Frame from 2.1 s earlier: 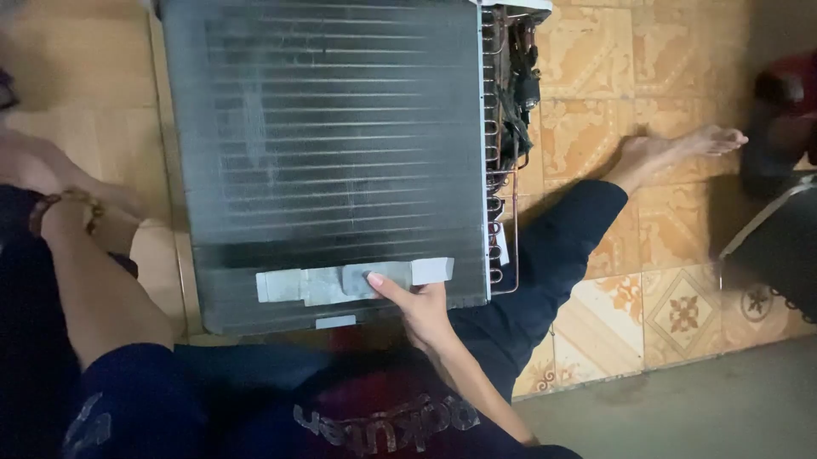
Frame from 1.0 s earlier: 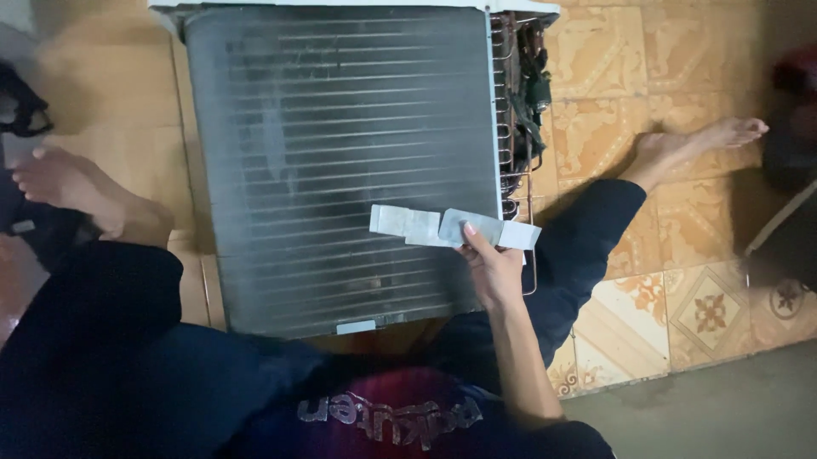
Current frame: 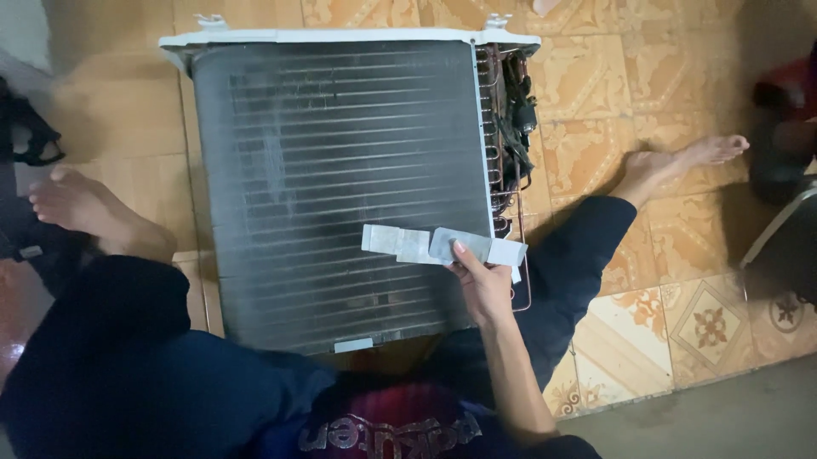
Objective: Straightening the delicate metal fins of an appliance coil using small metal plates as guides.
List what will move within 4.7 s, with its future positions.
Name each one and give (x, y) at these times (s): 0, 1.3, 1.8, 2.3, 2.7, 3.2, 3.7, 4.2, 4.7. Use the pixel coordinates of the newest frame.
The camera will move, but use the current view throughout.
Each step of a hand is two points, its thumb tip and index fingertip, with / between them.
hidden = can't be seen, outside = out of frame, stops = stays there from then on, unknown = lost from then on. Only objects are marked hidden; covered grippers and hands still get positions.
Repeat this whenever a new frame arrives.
bent galvanized metal plate: (403, 244) (401, 250) (393, 255) (299, 316) (288, 304) (303, 301) (291, 303) stops
bent metal plate with white label: (477, 249) (471, 252) (462, 251) (409, 292) (437, 298) (442, 299) (428, 310) (433, 299) (410, 286)
left hand: (308, 448)/(308, 444) (70, 192)/(57, 192) (70, 175)/(50, 173) (314, 293)/(355, 278) (311, 283)/(329, 267) (327, 283)/(341, 269) (320, 287)/(319, 260) (317, 290)/(314, 268) (333, 305)/(314, 279)
right hand: (462, 249)/(465, 234) (455, 251)/(453, 237) (449, 251)/(445, 236) (408, 285)/(391, 282) (447, 294)/(434, 285) (450, 293)/(439, 282) (419, 301)/(413, 290) (423, 294)/(421, 283) (380, 310)/(401, 270)

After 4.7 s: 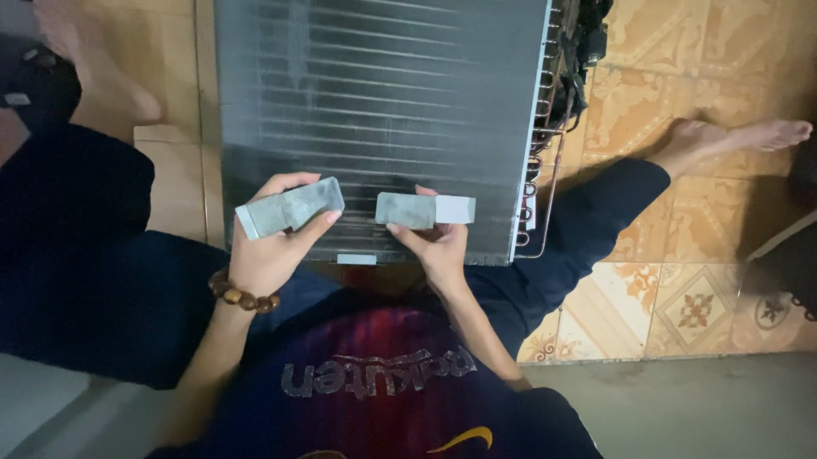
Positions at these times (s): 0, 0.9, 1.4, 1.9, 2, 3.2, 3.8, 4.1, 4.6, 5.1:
bent galvanized metal plate: (291, 208) (329, 208) (334, 214) (335, 212) (332, 211) (320, 196) (319, 200) (323, 199) (321, 196) (322, 192)
bent metal plate with white label: (425, 210) (431, 217) (412, 224) (419, 217) (422, 213) (462, 198) (485, 192) (489, 188) stops
left hand: (341, 218)/(323, 183) (358, 205)/(345, 189) (361, 207)/(348, 193) (364, 207)/(351, 192) (361, 206)/(350, 192) (352, 192)/(337, 176) (348, 198)/(334, 179) (354, 197)/(341, 176) (349, 195)/(338, 176) (352, 190)/(339, 172)
right hand: (388, 230)/(418, 190) (395, 224)/(421, 195) (383, 215)/(408, 198) (388, 213)/(414, 190) (390, 212)/(418, 187) (425, 199)/(460, 178) (448, 188)/(484, 172) (453, 184)/(489, 168) stops

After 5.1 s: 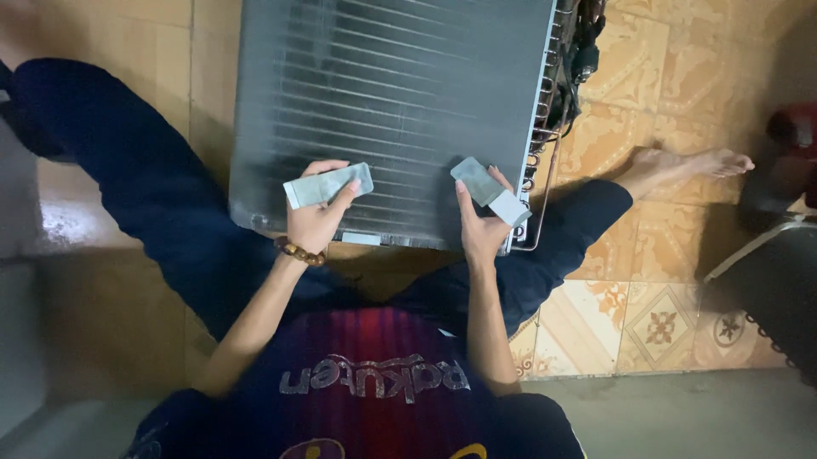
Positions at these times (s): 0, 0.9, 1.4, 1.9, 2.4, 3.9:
bent galvanized metal plate: (328, 186) (332, 180) (343, 177) (351, 174) (361, 163) (362, 154)
bent metal plate with white label: (490, 191) (438, 195) (436, 191) (428, 186) (428, 177) (420, 166)
left hand: (359, 186)/(346, 168) (361, 178)/(350, 161) (369, 180)/(363, 162) (372, 177)/(371, 162) (379, 171)/(380, 156) (380, 156)/(364, 158)
right hand: (456, 185)/(490, 171) (412, 198)/(428, 175) (413, 192)/(425, 170) (410, 185)/(416, 166) (409, 172)/(416, 161) (405, 163)/(417, 146)

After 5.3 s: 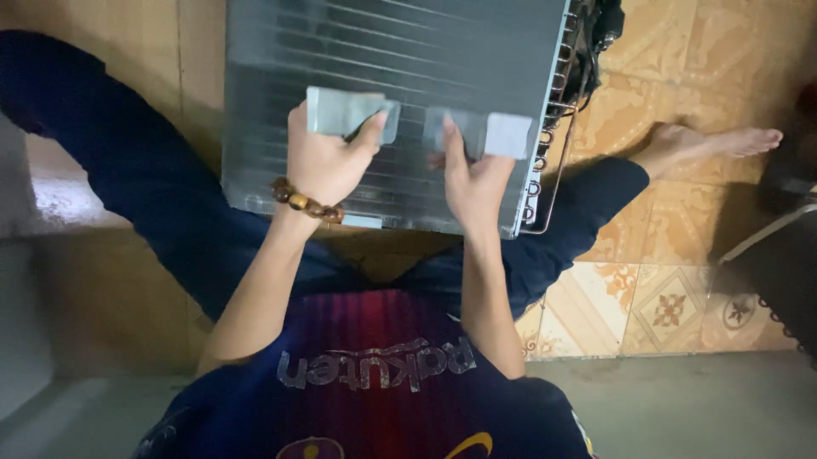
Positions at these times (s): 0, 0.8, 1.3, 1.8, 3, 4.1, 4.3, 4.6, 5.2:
bent galvanized metal plate: (351, 113) (357, 137) (375, 124) (370, 122) (367, 100) (375, 94) (372, 93) (380, 97) (389, 98)
bent metal plate with white label: (477, 133) (449, 157) (452, 142) (448, 141) (442, 118) (441, 111) (440, 111) (440, 114) (435, 109)
left hand: (381, 108)/(374, 110) (382, 137)/(366, 129) (407, 126)/(387, 123) (399, 125)/(384, 119) (405, 100)/(377, 96) (402, 102)/(377, 99) (401, 105)/(375, 102) (404, 106)/(380, 102) (403, 111)/(391, 107)
right hand: (454, 120)/(441, 133) (429, 153)/(431, 148) (431, 140)/(456, 124) (428, 138)/(456, 119) (422, 117)/(443, 95) (424, 99)/(421, 127) (420, 107)/(417, 123) (417, 102)/(409, 125) (409, 103)/(412, 125)

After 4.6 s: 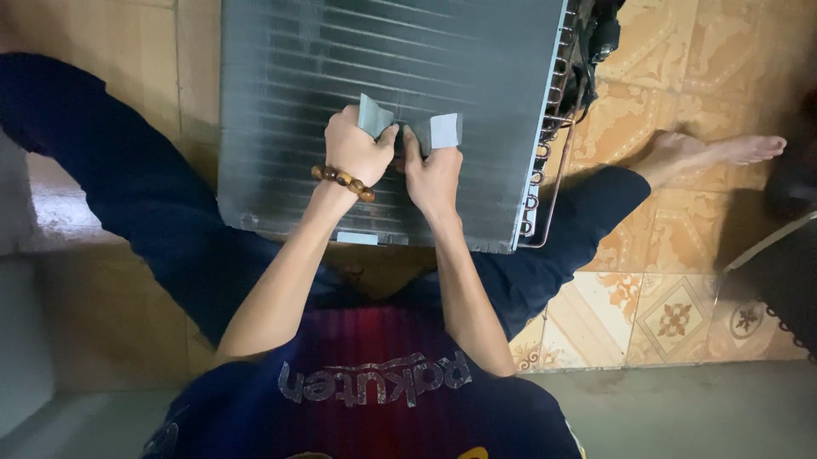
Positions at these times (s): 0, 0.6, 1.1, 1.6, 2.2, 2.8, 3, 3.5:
bent galvanized metal plate: (375, 119) (384, 119) (395, 67) (351, 136) (338, 206) (319, 226) (340, 242) (351, 255)
bent metal plate with white label: (433, 134) (428, 129) (467, 90) (463, 144) (450, 219) (454, 236) (454, 238) (444, 259)
left hand: (398, 126)/(376, 122) (398, 131)/(387, 127) (414, 70)/(412, 53) (378, 133)/(371, 128) (366, 202)/(357, 188) (351, 219)/(346, 211) (370, 237)/(367, 228) (378, 246)/(374, 232)
right hand: (410, 124)/(403, 145) (402, 125)/(406, 145) (432, 82)/(432, 88) (442, 139)/(446, 135) (432, 215)/(433, 207) (429, 231)/(433, 224) (429, 233)/(432, 227) (417, 253)/(417, 255)

